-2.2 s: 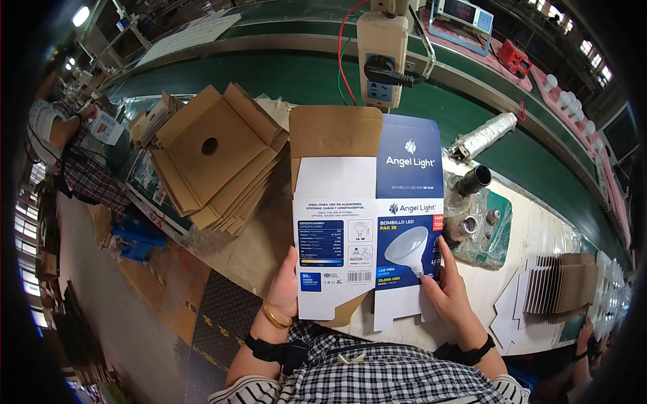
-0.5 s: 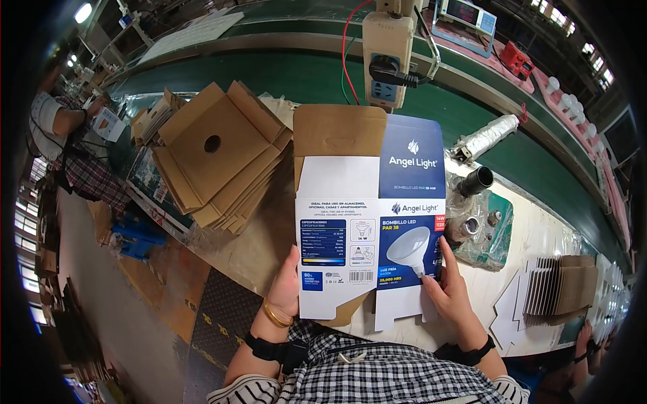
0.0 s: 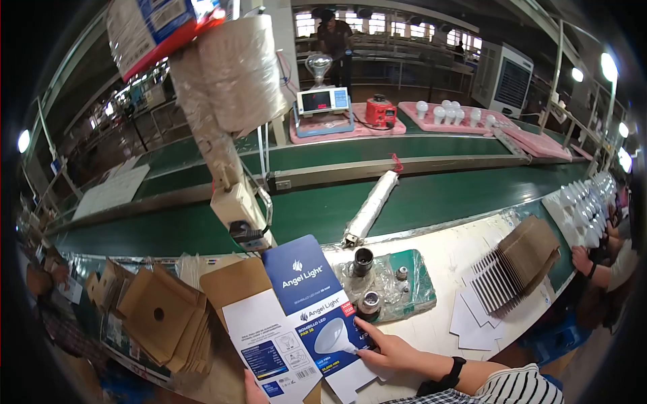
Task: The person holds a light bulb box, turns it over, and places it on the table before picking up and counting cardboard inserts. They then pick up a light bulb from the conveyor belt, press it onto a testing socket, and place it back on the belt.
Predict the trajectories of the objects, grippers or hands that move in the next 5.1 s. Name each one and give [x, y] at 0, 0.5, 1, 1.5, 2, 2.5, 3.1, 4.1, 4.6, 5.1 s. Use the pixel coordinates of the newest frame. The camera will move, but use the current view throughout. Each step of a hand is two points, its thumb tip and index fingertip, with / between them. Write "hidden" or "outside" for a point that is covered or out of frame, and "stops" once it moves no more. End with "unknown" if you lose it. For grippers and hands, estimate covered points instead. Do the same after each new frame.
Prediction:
blue and white light bulb box: [293, 325] [292, 323] [278, 320] [457, 159] [487, 143] [465, 146] [480, 161] [485, 134] [460, 148] [413, 172]
left hand: [249, 369]/[272, 360] [252, 371]/[278, 358] [262, 374]/[284, 358] [271, 386]/[287, 364] [271, 380]/[287, 362] stops
right hand: [361, 354]/[360, 318] [370, 364]/[359, 344] [375, 378]/[369, 372] [479, 243]/[467, 244] [477, 179]/[472, 182] [457, 208]/[456, 213] [448, 223]/[452, 230] [476, 185]/[474, 194] [455, 190]/[451, 195] [443, 206]/[447, 201]

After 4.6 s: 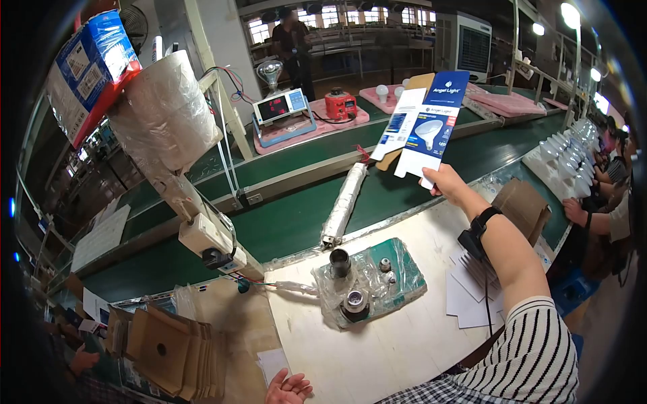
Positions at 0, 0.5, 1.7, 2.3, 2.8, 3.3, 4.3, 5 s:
blue and white light bulb box: [422, 126] [380, 159] [385, 162] stops
bundle of cardboard inserts: [471, 302] [471, 302] [475, 283] [498, 237] [498, 244] [393, 363] [363, 360] [368, 360]
left hand: [277, 391]/[286, 370] [276, 389]/[285, 369] [278, 388]/[286, 370] [279, 389]/[287, 370] [281, 388]/[286, 369] [343, 382]/[329, 349] [302, 373]/[321, 362] [323, 367]/[336, 360]
right hand: [424, 170]/[422, 176] [416, 188]/[420, 181] [482, 309]/[479, 289] [513, 257]/[511, 247] [528, 257]/[530, 244] [428, 359]/[414, 341] [465, 277]/[417, 274] [402, 332]/[390, 332]

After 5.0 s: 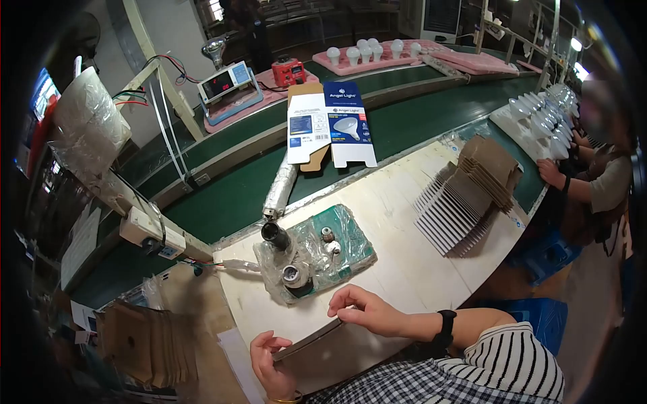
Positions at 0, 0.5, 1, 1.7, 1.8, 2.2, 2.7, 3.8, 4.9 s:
bundle of cardboard inserts: [308, 340] [316, 345] [300, 336] [312, 330] [311, 330] [292, 348] [307, 368] [314, 355] [324, 340]
left hand: [262, 348]/[277, 340] [266, 357]/[285, 346] [278, 351]/[274, 333] [335, 374]/[320, 339] [334, 371]/[318, 338] [290, 356]/[289, 345] [292, 378]/[304, 354] [314, 365]/[306, 338] [322, 371]/[295, 321]
right hand: [341, 311]/[330, 309] [344, 345]/[317, 336] [327, 349]/[312, 335] [316, 313]/[318, 297] [315, 312]/[319, 296] [334, 374]/[300, 345] [339, 371]/[321, 355] [330, 370]/[307, 357] [336, 340]/[335, 316]

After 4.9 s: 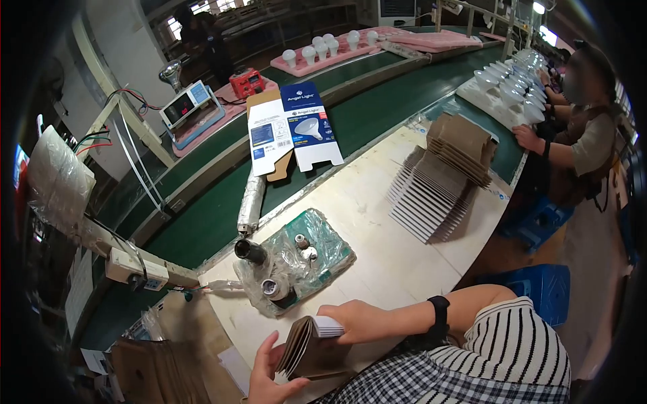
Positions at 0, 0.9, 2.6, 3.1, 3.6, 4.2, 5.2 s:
blue and white light bulb box: [292, 129] [292, 129] hidden [504, 172] [512, 153] hidden [579, 106]
bundle of cardboard inserts: [311, 348] [121, 373] hidden hidden hidden hidden hidden
bundle of cardboard inserts: hidden hidden hidden hidden hidden [421, 227] [417, 262]
left hand: [312, 380]/[279, 334] [109, 395]/[95, 379] unknown
right hand: [325, 346]/[321, 323] [354, 309]/[348, 302] unknown

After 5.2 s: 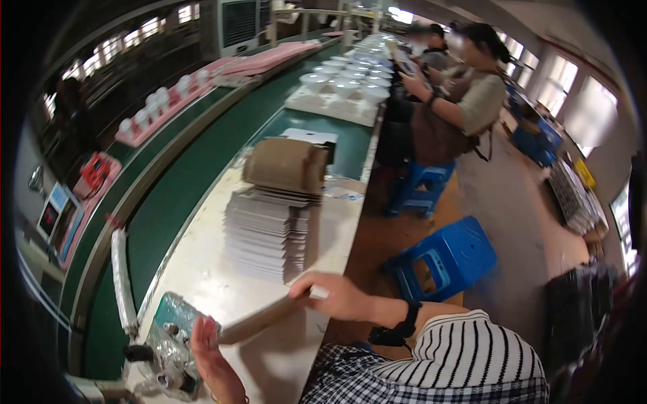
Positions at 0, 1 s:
bundle of cardboard inserts: [261, 319] [260, 370]
left hand: [205, 342]/[203, 324] outside/[234, 388]
right hand: [304, 302]/[296, 293] [275, 365]/[261, 359]

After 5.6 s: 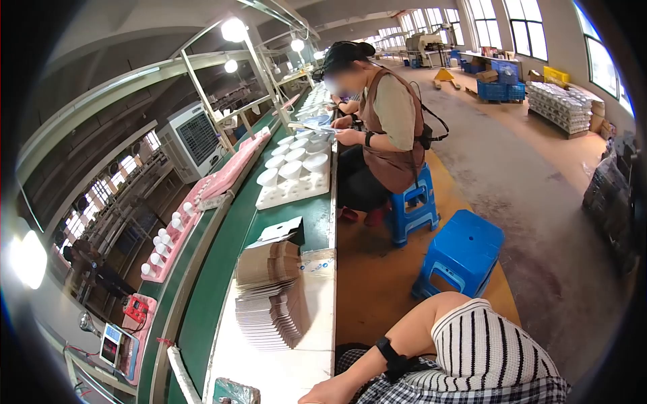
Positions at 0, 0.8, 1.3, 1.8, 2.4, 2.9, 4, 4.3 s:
bundle of cardboard inserts: hidden hidden [300, 392] outside outside hidden hidden hidden

